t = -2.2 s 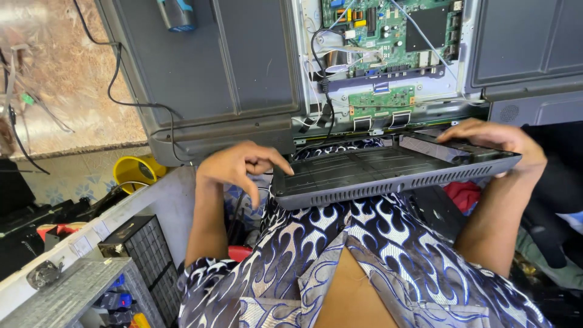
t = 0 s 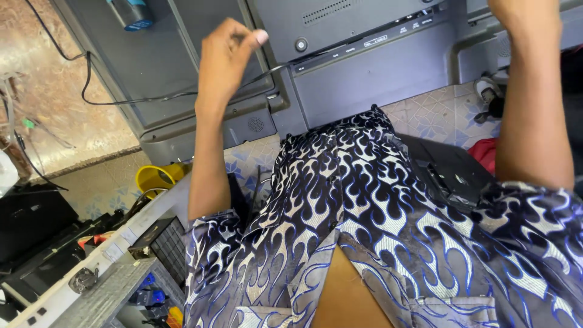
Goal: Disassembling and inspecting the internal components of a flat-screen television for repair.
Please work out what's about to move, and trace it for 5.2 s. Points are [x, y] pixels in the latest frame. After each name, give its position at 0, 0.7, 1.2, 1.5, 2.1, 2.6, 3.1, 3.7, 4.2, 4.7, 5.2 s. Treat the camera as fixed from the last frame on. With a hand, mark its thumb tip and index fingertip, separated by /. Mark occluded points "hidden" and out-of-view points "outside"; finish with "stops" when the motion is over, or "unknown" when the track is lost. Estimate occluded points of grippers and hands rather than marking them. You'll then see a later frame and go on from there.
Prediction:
dark grey plastic TV back cover: [360, 46] [365, 49] [364, 52] [363, 55] [357, 50] [363, 52] [366, 32] [367, 28] [381, 21] [385, 24] [388, 26]
black power cord: [169, 97] [192, 94] [206, 96] [212, 82] [203, 78] [225, 98] [220, 106] [206, 92] [204, 89] [214, 97] [214, 97]
left hand: [262, 33]/[247, 41] [287, 90]/[279, 93] [301, 93]/[299, 97] [303, 76]/[310, 72] [244, 76]/[260, 81] [315, 117]/[311, 121] [351, 156]/[340, 150] [259, 42]/[264, 68] [294, 68]/[295, 73] [299, 75]/[309, 75] [304, 77]/[315, 76]

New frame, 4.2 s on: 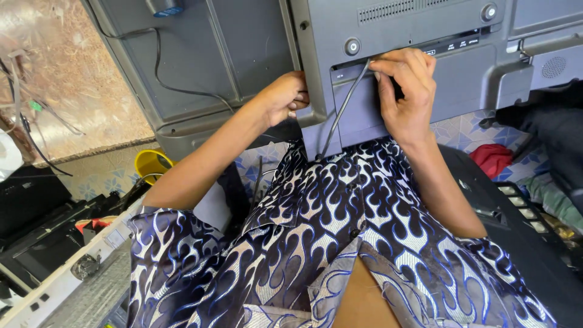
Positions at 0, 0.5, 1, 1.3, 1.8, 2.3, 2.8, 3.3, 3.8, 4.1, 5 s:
black power cord: [223, 100] [230, 105] [230, 105] [230, 105] [230, 105] [231, 105] [237, 107] [235, 110] [238, 116] [241, 117] [220, 104]
left hand: [313, 81]/[315, 87] [317, 87]/[327, 87] [322, 89]/[332, 88] [336, 73]/[351, 79] [343, 72]/[361, 74] [344, 72]/[363, 74] [325, 74]/[344, 77] [327, 96]/[308, 98] [323, 97]/[305, 92] [326, 99]/[314, 92] [329, 72]/[314, 74]
right hand: [377, 71]/[374, 66] [381, 76]/[383, 60] [374, 74]/[388, 62] [377, 69]/[392, 59] [376, 66]/[394, 51] [378, 68]/[391, 55] [389, 62]/[392, 56] [390, 60]/[388, 56] [385, 67]/[383, 64] [404, 61]/[393, 59] [410, 68]/[396, 64]

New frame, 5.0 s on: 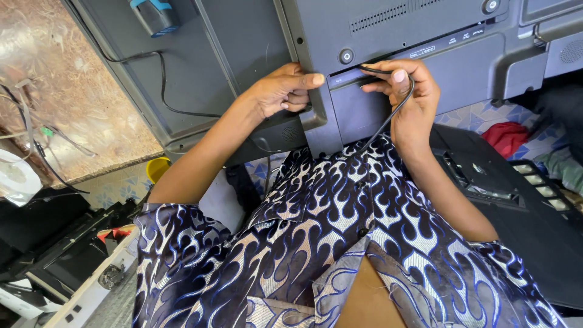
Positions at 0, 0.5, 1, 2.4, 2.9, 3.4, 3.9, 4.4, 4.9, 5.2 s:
dark grey plastic TV back cover: [410, 46] [413, 45] [414, 46] [423, 51] [413, 42] [416, 38] outside outside outside outside
black power cord: [214, 116] [213, 117] [211, 115] [205, 123] [204, 130] [216, 132] [253, 130] stops
left hand: [320, 77]/[306, 80] [328, 76]/[319, 81] [332, 80]/[316, 83] [337, 86]/[316, 84] [335, 87]/[306, 81] [340, 86]/[326, 81] [323, 77]/[306, 100] [334, 99]/[315, 117] [299, 83]/[279, 99] [283, 69]/[268, 105]
right hand: [399, 70]/[385, 66] [365, 87]/[373, 70] [367, 86]/[374, 70] [402, 72]/[420, 63] [397, 66]/[390, 71] [400, 70]/[393, 72] [457, 62]/[464, 55] [484, 57]/[566, 11] [481, 80]/[537, 40] [482, 79]/[537, 40]

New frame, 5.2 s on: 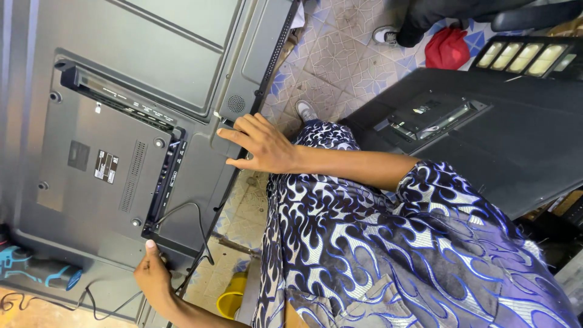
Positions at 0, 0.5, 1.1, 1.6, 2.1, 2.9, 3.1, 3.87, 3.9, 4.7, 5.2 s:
dark grey plastic TV back cover: [137, 173] [138, 177] [141, 174] [139, 163] [136, 170] [155, 176] [159, 171] [170, 162] [170, 162] [176, 157] [169, 157]
left hand: [148, 242]/[164, 261] [165, 254]/[166, 253] [171, 253]/[175, 251] [166, 231]/[162, 232] [226, 180]/[176, 162] [220, 170]/[243, 155] [218, 172]/[241, 159] [224, 174]/[244, 157] [225, 173]/[244, 157] [232, 168]/[249, 153] [234, 163]/[253, 147]
right hand: [230, 164]/[220, 130] [228, 163]/[217, 130] [228, 160]/[215, 128] [229, 151]/[218, 119] [221, 149]/[208, 127] [230, 136]/[222, 123] [223, 118]/[210, 108] [184, 108]/[181, 96] [185, 108]/[179, 96] [196, 93]/[190, 90] [199, 88]/[195, 85]

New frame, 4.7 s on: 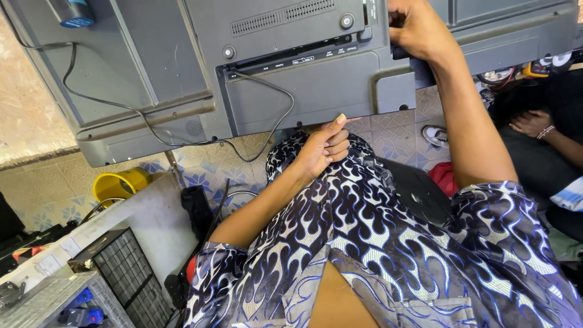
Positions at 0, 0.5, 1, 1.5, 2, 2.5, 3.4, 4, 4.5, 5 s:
dark grey plastic TV back cover: [296, 56] [295, 50] [298, 51] [301, 56] [314, 67] [317, 72] [307, 69] [296, 57] [287, 41] [272, 35]
left hand: [339, 118]/[358, 121] [340, 115]/[358, 119] [344, 111]/[358, 116] [313, 139]/[311, 130] [241, 147]/[220, 111] [246, 149]/[223, 113] [239, 145]/[219, 110] [232, 146]/[208, 109] [246, 152]/[214, 116] [234, 159]/[206, 128]
right hand: [376, 36]/[376, 28] [393, 37]/[393, 31] [371, 61]/[384, 32] [376, 66]/[390, 29] [388, 58]/[395, 22] [390, 55]/[396, 18] [379, 53]/[387, 23] [409, 48]/[414, 41] [387, 112]/[378, 111] [368, 102]/[361, 102]

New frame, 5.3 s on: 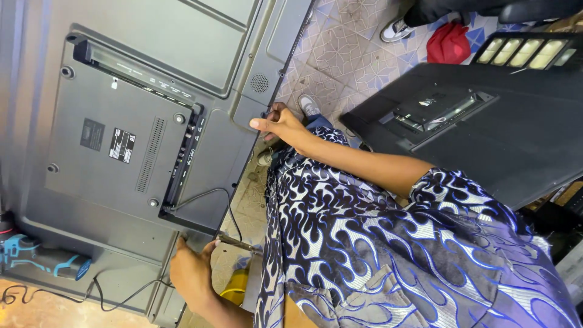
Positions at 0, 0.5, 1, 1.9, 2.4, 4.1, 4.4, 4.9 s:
dark grey plastic TV back cover: [150, 153] [151, 157] [159, 175] [133, 175] [128, 183] [107, 257] stops
blue and black cordless drill: [36, 255] [36, 255] [36, 255] [36, 255] [36, 255] [123, 270] [148, 291] [148, 311]
left hand: [216, 242]/[181, 240] [215, 244]/[180, 240] [220, 247]/[181, 243] [176, 213]/[128, 218] [155, 217]/[135, 221] [128, 285]/[128, 275] [136, 271]/[133, 259] [147, 267]/[146, 259]
right hand: [256, 122]/[267, 110] [269, 152]/[285, 146] [201, 162]/[173, 111] [203, 168]/[155, 105] [198, 166]/[152, 109] [187, 197]/[170, 178] [234, 242]/[208, 210] [232, 263]/[208, 237]

